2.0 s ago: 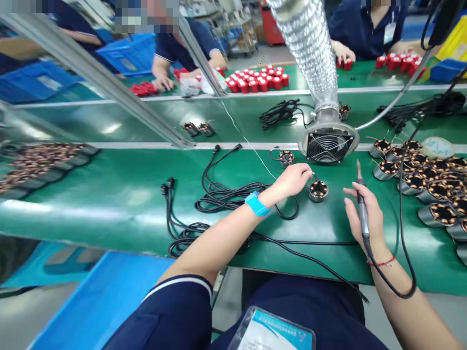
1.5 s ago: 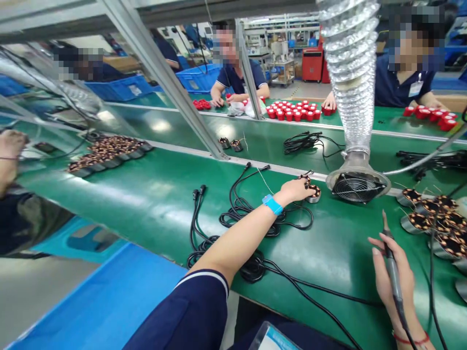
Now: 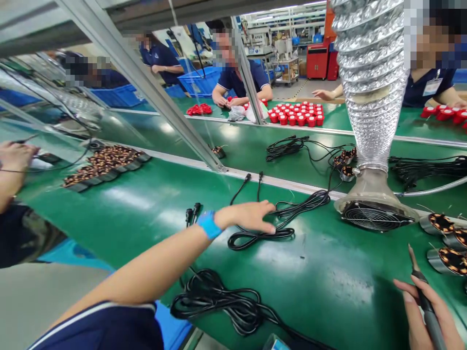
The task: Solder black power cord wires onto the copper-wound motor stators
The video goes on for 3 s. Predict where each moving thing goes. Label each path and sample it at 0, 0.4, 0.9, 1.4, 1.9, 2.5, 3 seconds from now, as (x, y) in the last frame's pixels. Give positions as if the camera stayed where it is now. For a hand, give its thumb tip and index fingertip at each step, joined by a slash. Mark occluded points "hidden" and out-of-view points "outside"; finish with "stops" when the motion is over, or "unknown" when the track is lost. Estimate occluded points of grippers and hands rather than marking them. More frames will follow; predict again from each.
soldering iron: (427, 306) (437, 312) (433, 312) (427, 346) (398, 338) outside (382, 340)
coiled black power cords: (274, 224) (275, 152) stops
coiled black power cords: (219, 301) (219, 301) (219, 301) (219, 301) (219, 301) (247, 264) (244, 254)
left hand: (222, 201)/(220, 195) (214, 152)/(217, 148) (229, 175)/(226, 179) (295, 302)/(287, 306) (281, 297)/(270, 306) (179, 262)/(183, 251) (183, 249)/(187, 245)
right hand: (351, 291)/(356, 274) (356, 285)/(360, 273) (354, 288)/(355, 274) (320, 297)/(324, 275) (318, 311)/(315, 285) (294, 343)/(293, 305) (309, 304)/(298, 288)

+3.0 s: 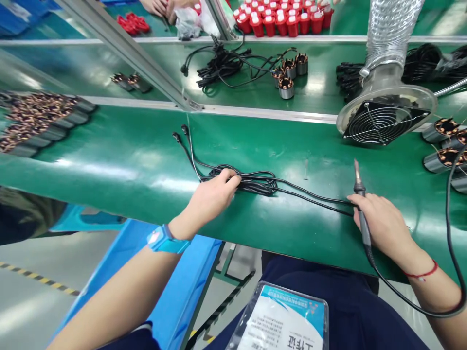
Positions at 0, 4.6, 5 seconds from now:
soldering iron: (363, 214) hidden (386, 202)
coiled black power cords: (244, 182) (253, 171) (247, 182)
left hand: (183, 184)/(186, 182) (136, 142)/(124, 138) (173, 155)/(172, 142)

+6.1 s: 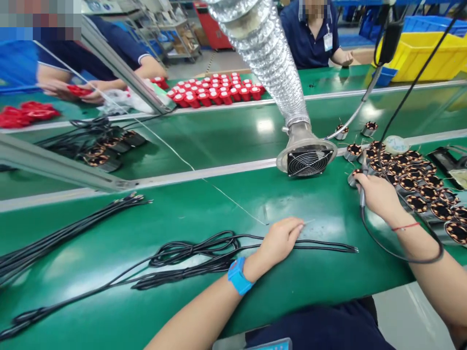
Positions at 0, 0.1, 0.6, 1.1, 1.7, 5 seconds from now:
soldering iron: (363, 191) (356, 201) (330, 216) (328, 216) (327, 215) (305, 234)
copper-wound stator: (356, 179) (343, 188) (311, 211) (311, 209) (309, 208) hidden
left hand: (248, 224)/(253, 228) (245, 218)/(250, 221) (257, 205)/(259, 214) (265, 213)/(260, 220) (266, 224)/(267, 234) unknown
right hand: (307, 182)/(302, 178) (300, 195)/(295, 191) (272, 226)/(270, 209) (269, 227)/(270, 208) (269, 226)/(271, 207) (263, 211)/(265, 200)

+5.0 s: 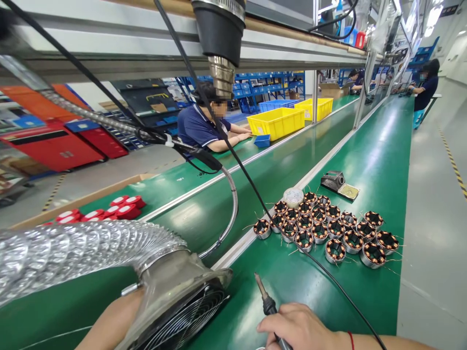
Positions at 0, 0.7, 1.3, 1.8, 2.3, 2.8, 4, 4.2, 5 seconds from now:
soldering iron: (277, 326) (286, 328) (307, 315) (329, 269) (309, 261) (289, 305) (298, 315) (306, 342) outside
copper-wound stator: hidden hidden outside (263, 346) (264, 230) stops
copper-wound stator: hidden hidden (105, 347) (277, 312) (269, 235) hidden hidden hidden hidden
right hand: (215, 348)/(206, 332) (222, 332)/(207, 322) (232, 324)/(217, 316) (267, 287)/(273, 270) (257, 286)/(255, 266) (240, 343)/(225, 329) outside/(231, 346) outside outside

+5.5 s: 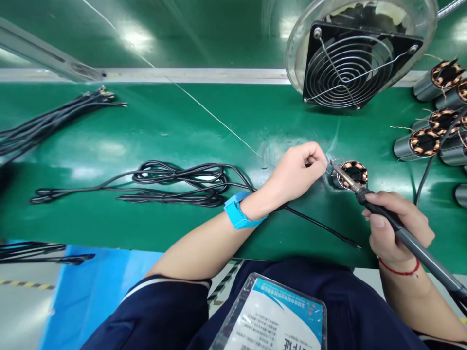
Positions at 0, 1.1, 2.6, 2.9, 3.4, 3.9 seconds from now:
soldering iron: (398, 227) hidden (392, 197) (415, 228) (397, 258) (391, 255)
coiled black power cords: (181, 184) (184, 185) (159, 208) (170, 201) (181, 201) (181, 202)
copper-wound stator: (350, 176) (350, 176) (362, 189) stops
thin silver solder wire: (208, 112) (209, 110) (238, 92) (230, 99) (221, 119) (218, 123)
left hand: (269, 162)/(271, 167) (269, 159)/(271, 165) (277, 166)/(278, 174) (267, 174)/(270, 178) stops

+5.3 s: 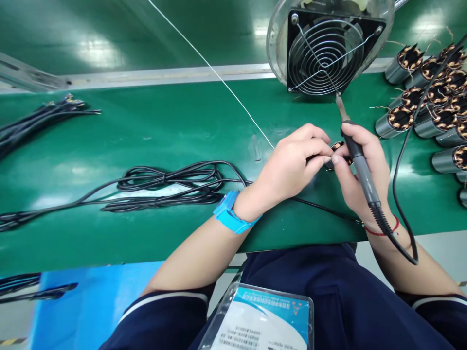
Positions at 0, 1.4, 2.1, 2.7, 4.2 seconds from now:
soldering iron: (362, 170) (369, 216) (367, 216) hidden (354, 165)
thin silver solder wire: (230, 89) (215, 111) (214, 114) (215, 115) (201, 117)
left hand: (273, 154)/(279, 161) (257, 159)/(264, 163) (258, 160)/(264, 162) (261, 158)/(265, 161) (266, 158)/(264, 161)
right hand: (282, 156)/(289, 126) (303, 211)/(302, 196) (300, 210)/(301, 196) unknown

